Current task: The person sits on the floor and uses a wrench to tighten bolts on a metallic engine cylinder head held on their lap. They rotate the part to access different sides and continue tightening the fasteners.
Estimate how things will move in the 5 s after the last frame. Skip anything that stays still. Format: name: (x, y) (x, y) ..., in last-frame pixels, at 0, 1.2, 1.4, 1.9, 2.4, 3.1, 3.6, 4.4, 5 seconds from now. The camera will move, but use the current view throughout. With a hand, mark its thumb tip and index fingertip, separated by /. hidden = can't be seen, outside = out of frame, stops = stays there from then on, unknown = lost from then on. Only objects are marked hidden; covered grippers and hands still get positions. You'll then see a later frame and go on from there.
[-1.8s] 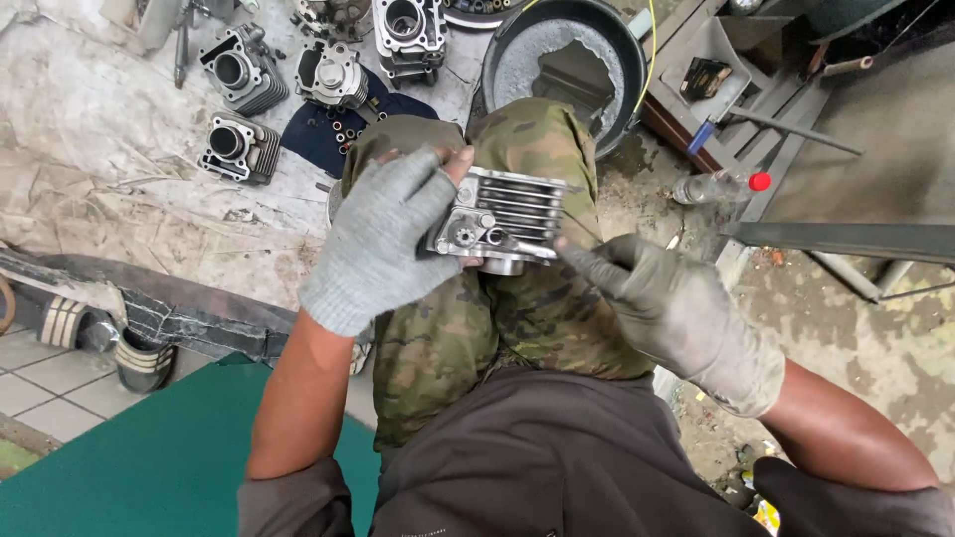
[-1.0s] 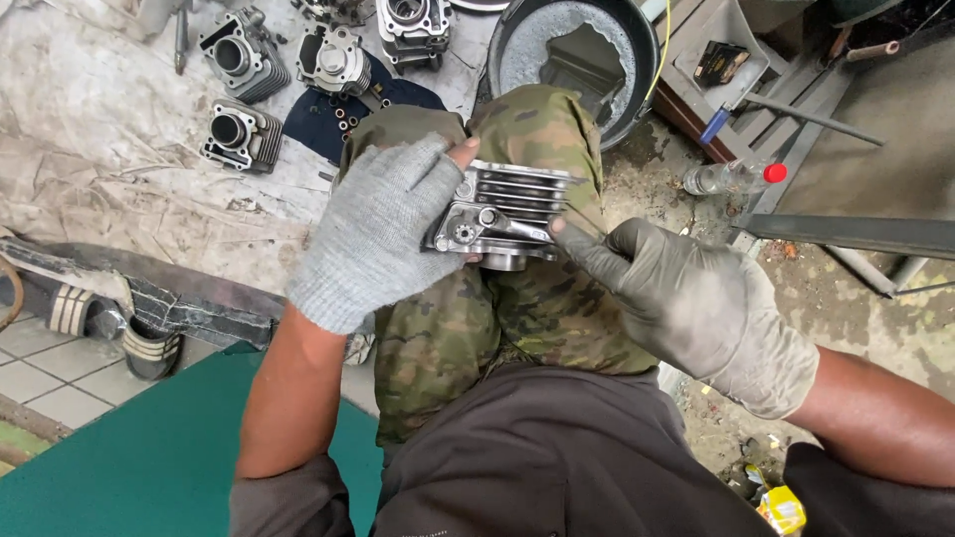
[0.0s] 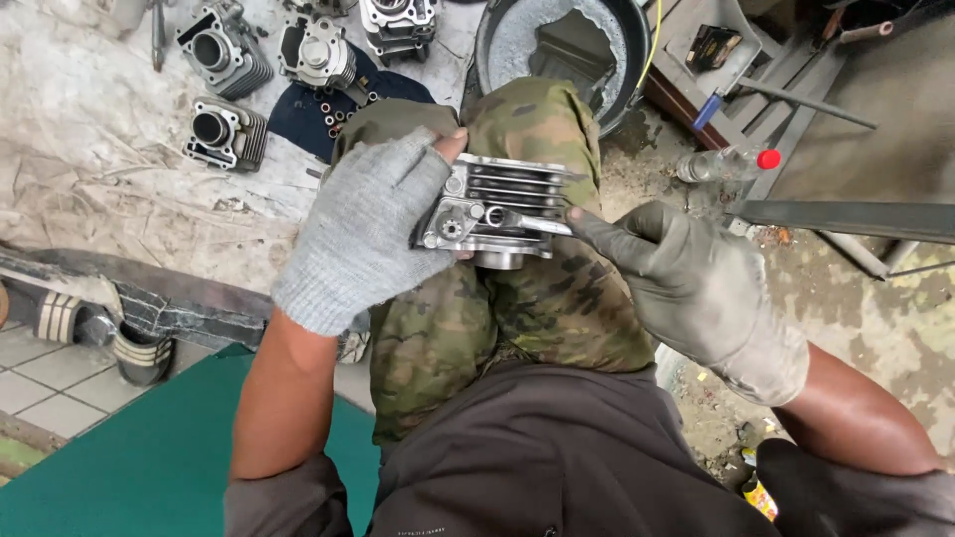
finned metal engine cylinder head: (492, 209) (485, 209) (480, 210) (484, 209) (470, 210) (461, 212) (464, 211) stops
silver offset ring wrench: (558, 227) (573, 55) (536, 188) (661, 157) (499, 222) (484, 228) (491, 222) (502, 212) (507, 205)
left hand: (460, 250)/(459, 129) (464, 254)/(455, 133) (465, 254)/(448, 146) (462, 258)/(457, 133) stops
right hand: (629, 237)/(580, 220) (574, 112)/(552, 59) (514, 207)/(518, 187) (644, 180)/(640, 167) (477, 227)/(479, 193) (480, 221)/(462, 194) (483, 219)/(472, 193) (478, 217)/(479, 192) (479, 223)/(489, 191)

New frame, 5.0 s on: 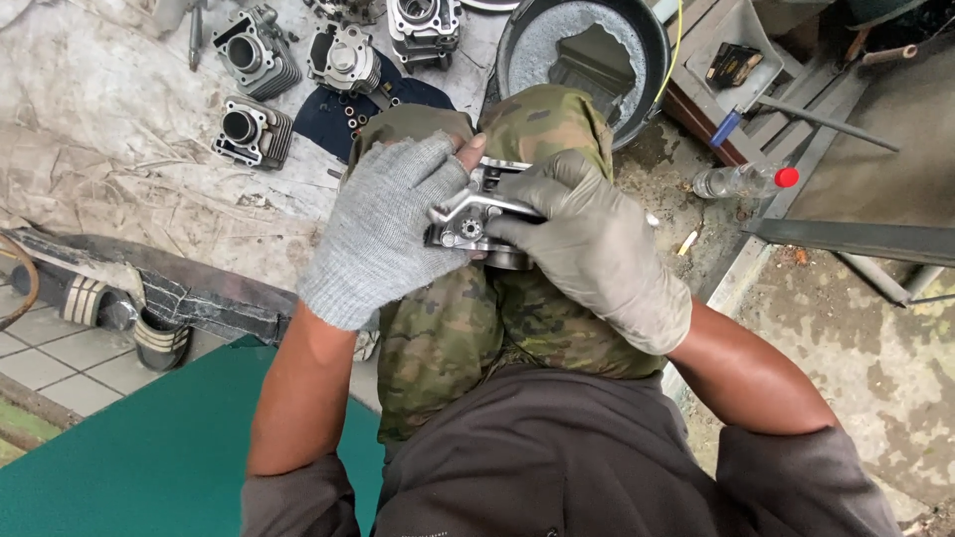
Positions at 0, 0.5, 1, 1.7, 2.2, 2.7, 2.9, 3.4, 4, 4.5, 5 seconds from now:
finned metal engine cylinder head: (483, 218) (480, 217) (481, 215) (478, 217) (481, 216) (479, 216) (482, 217) (480, 218) (494, 217) (509, 219) (489, 206)
silver offset ring wrench: (522, 207) (506, 230) (507, 227) (505, 232) (509, 226) (508, 229) (507, 230) (506, 233) (535, 182) (584, 187) (547, 147)
left hand: (476, 255)/(478, 136) (478, 257)/(478, 135) (484, 251)/(477, 137) (482, 254)/(477, 137) (482, 257)/(477, 139) (484, 254)/(476, 138) (484, 257)/(477, 141) (480, 258)/(478, 143) (483, 256)/(474, 151) (498, 268)/(471, 181) (520, 254)/(433, 193)
right hand: (494, 223)/(505, 193) (495, 217)/(479, 189) (503, 213)/(488, 189) (502, 226)/(481, 189) (502, 224)/(491, 187) (500, 229)/(481, 186) (500, 228)/(489, 195) (506, 233)/(483, 190) (543, 203)/(543, 161) (560, 216)/(563, 224) (531, 185)/(537, 167)

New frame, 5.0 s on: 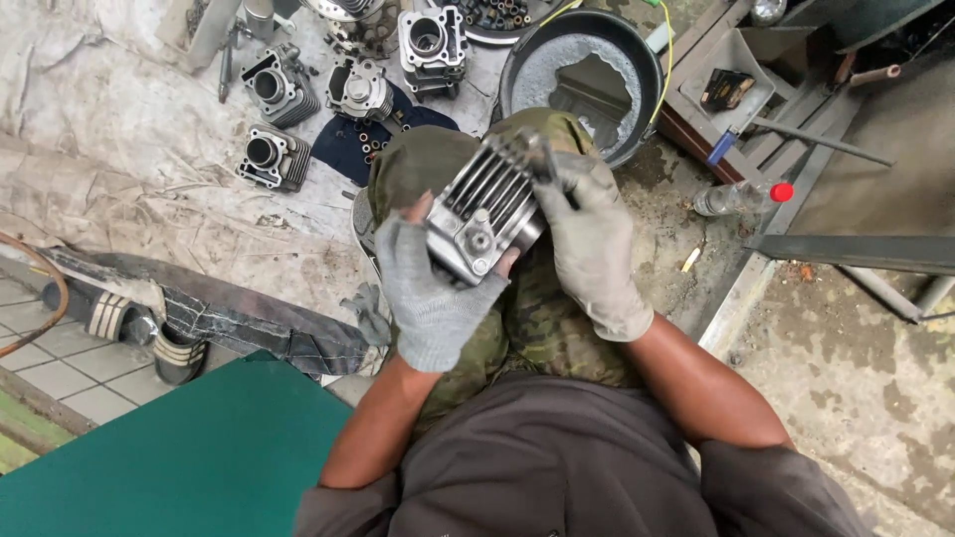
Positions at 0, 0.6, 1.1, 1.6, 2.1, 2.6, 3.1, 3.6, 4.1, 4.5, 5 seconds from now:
finned metal engine cylinder head: (486, 212) (490, 226) (509, 209) (516, 223) (516, 249) (509, 255) (516, 251) stops
silver offset ring wrench: (540, 158) (511, 145) (512, 114) (541, 94) (644, 217) (600, 234) (602, 228) (587, 189) (585, 212) (602, 190) (603, 221)
left hand: (515, 256)/(434, 199) (498, 294)/(461, 259) (515, 287)/(496, 234) (525, 282)/(526, 175) (535, 302)/(528, 201) (518, 314)/(506, 206) (526, 307)/(520, 198) (526, 307)/(520, 199) (533, 298)/(519, 203) stops
right hand: (526, 194)/(532, 177) (481, 165)/(487, 158) (480, 145)/(483, 128) (544, 112)/(538, 91) (655, 237)/(651, 201) (617, 242)/(606, 215) (630, 227)/(608, 204) (621, 185)/(592, 161) (552, 225)/(549, 209) (611, 210)/(586, 182) (656, 210)/(606, 195)

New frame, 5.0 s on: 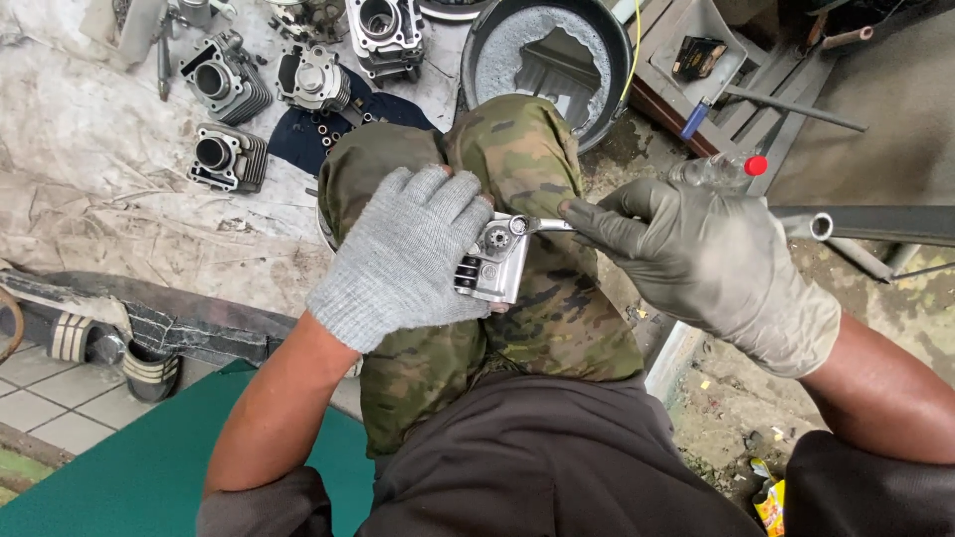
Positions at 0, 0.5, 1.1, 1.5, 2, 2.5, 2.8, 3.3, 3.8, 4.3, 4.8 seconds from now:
silver offset ring wrench: (570, 225) (561, 237) (528, 173) (586, 220) (555, 236) (552, 238) (551, 242) (570, 247) (553, 248) (562, 256) (571, 246)
left hand: (504, 307)/(483, 201) (499, 313)/(481, 201) (508, 308)/(485, 216) (504, 303)/(480, 207) (505, 309)/(481, 197) (502, 310)/(480, 197) (493, 313)/(530, 202) (510, 306)/(515, 228) (502, 312)/(521, 218) (483, 308)/(481, 217) (489, 309)/(503, 229)
right hand: (625, 210)/(571, 199) (593, 257)/(572, 220) (541, 171)/(504, 172) (600, 225)/(577, 211) (620, 239)/(566, 219) (611, 256)/(563, 224) (601, 261)/(564, 226) (586, 273)/(576, 222) (607, 280)/(582, 251) (590, 299)/(582, 246) (612, 227)/(579, 239)

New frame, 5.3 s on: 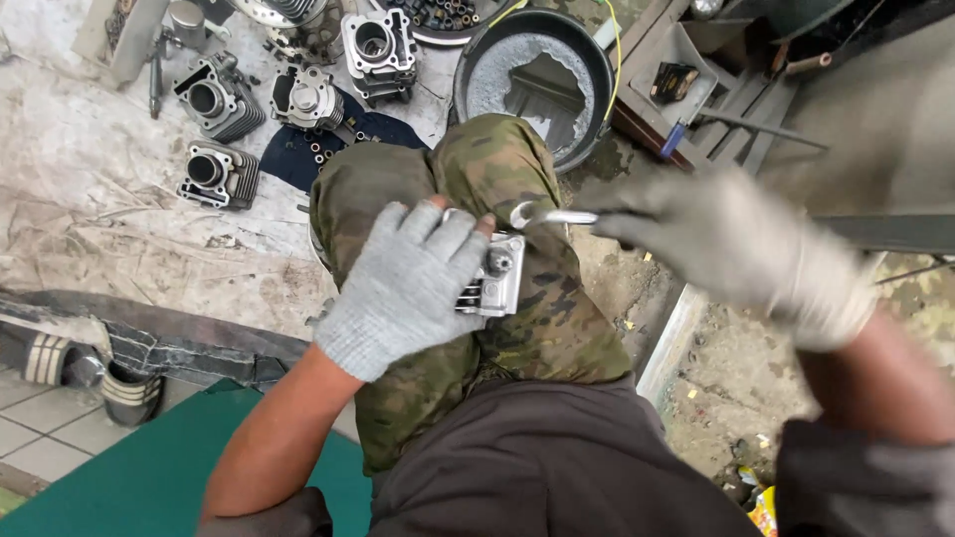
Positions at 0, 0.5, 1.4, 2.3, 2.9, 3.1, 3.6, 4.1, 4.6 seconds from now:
silver offset ring wrench: (585, 218) (549, 259) (567, 254) (558, 255) (542, 258) (540, 266) (560, 261) (573, 229) (549, 261)
left hand: (492, 319)/(485, 221) (487, 318)/(517, 221) (493, 323)/(521, 257) (492, 314)/(508, 209) (494, 314)/(505, 214) (492, 320)/(508, 226) (497, 322)/(507, 241) stops
right hand: (600, 238)/(581, 215) (596, 291)/(576, 263) (618, 234)/(562, 244) (581, 304)/(576, 267) (578, 294)/(554, 255) (566, 312)/(552, 268) (608, 260)/(555, 256) (608, 242)/(564, 225) (603, 290)/(566, 261)

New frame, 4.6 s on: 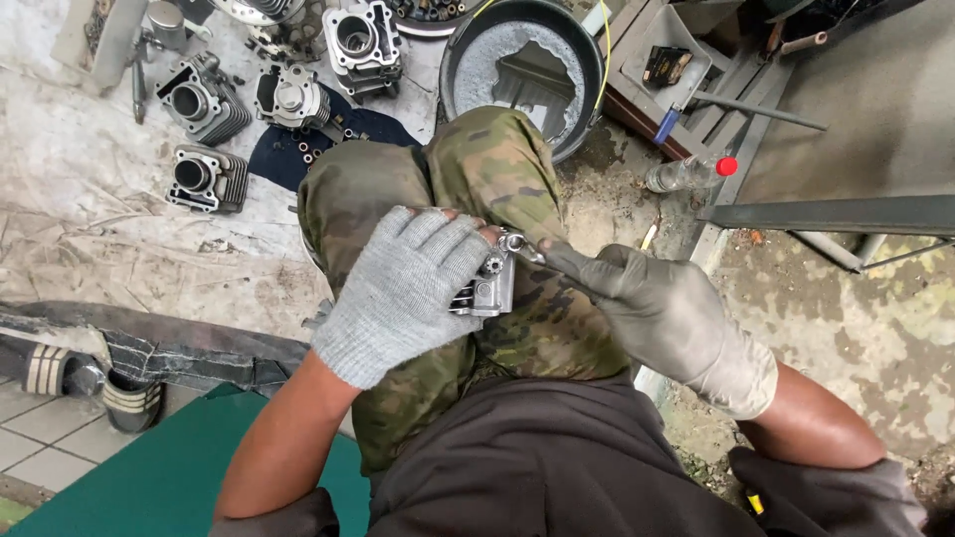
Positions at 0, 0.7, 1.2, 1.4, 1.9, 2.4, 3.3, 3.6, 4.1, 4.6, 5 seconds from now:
finned metal engine cylinder head: (476, 274) (471, 279) (473, 272) (471, 268) (476, 270) (469, 279) (468, 274) (474, 274) (443, 273) (276, 311) (253, 334)
silver offset ring wrench: (540, 258) (533, 258) (543, 217) (588, 205) (531, 252) (525, 252) (566, 233) (542, 263) (580, 210) (564, 151) (457, 165)
left hand: (489, 307)/(495, 234) (483, 318)/(494, 236) (483, 315)/(488, 235) (483, 313)/(490, 225) (486, 312)/(494, 221) (478, 319)/(496, 238) (480, 322)/(487, 234) (483, 314)/(493, 230) (464, 322)/(448, 234) (330, 348)/(240, 267) (297, 362)/(217, 298)
right hand: (596, 286)/(558, 257) (575, 276)/(536, 250) (604, 182)/(575, 212) (611, 225)/(576, 191) (599, 272)/(549, 253) (594, 270)/(543, 253) (604, 255)/(567, 222) (582, 276)/(554, 255) (585, 229)/(569, 199) (569, 179)/(548, 181) (461, 178)/(457, 176)

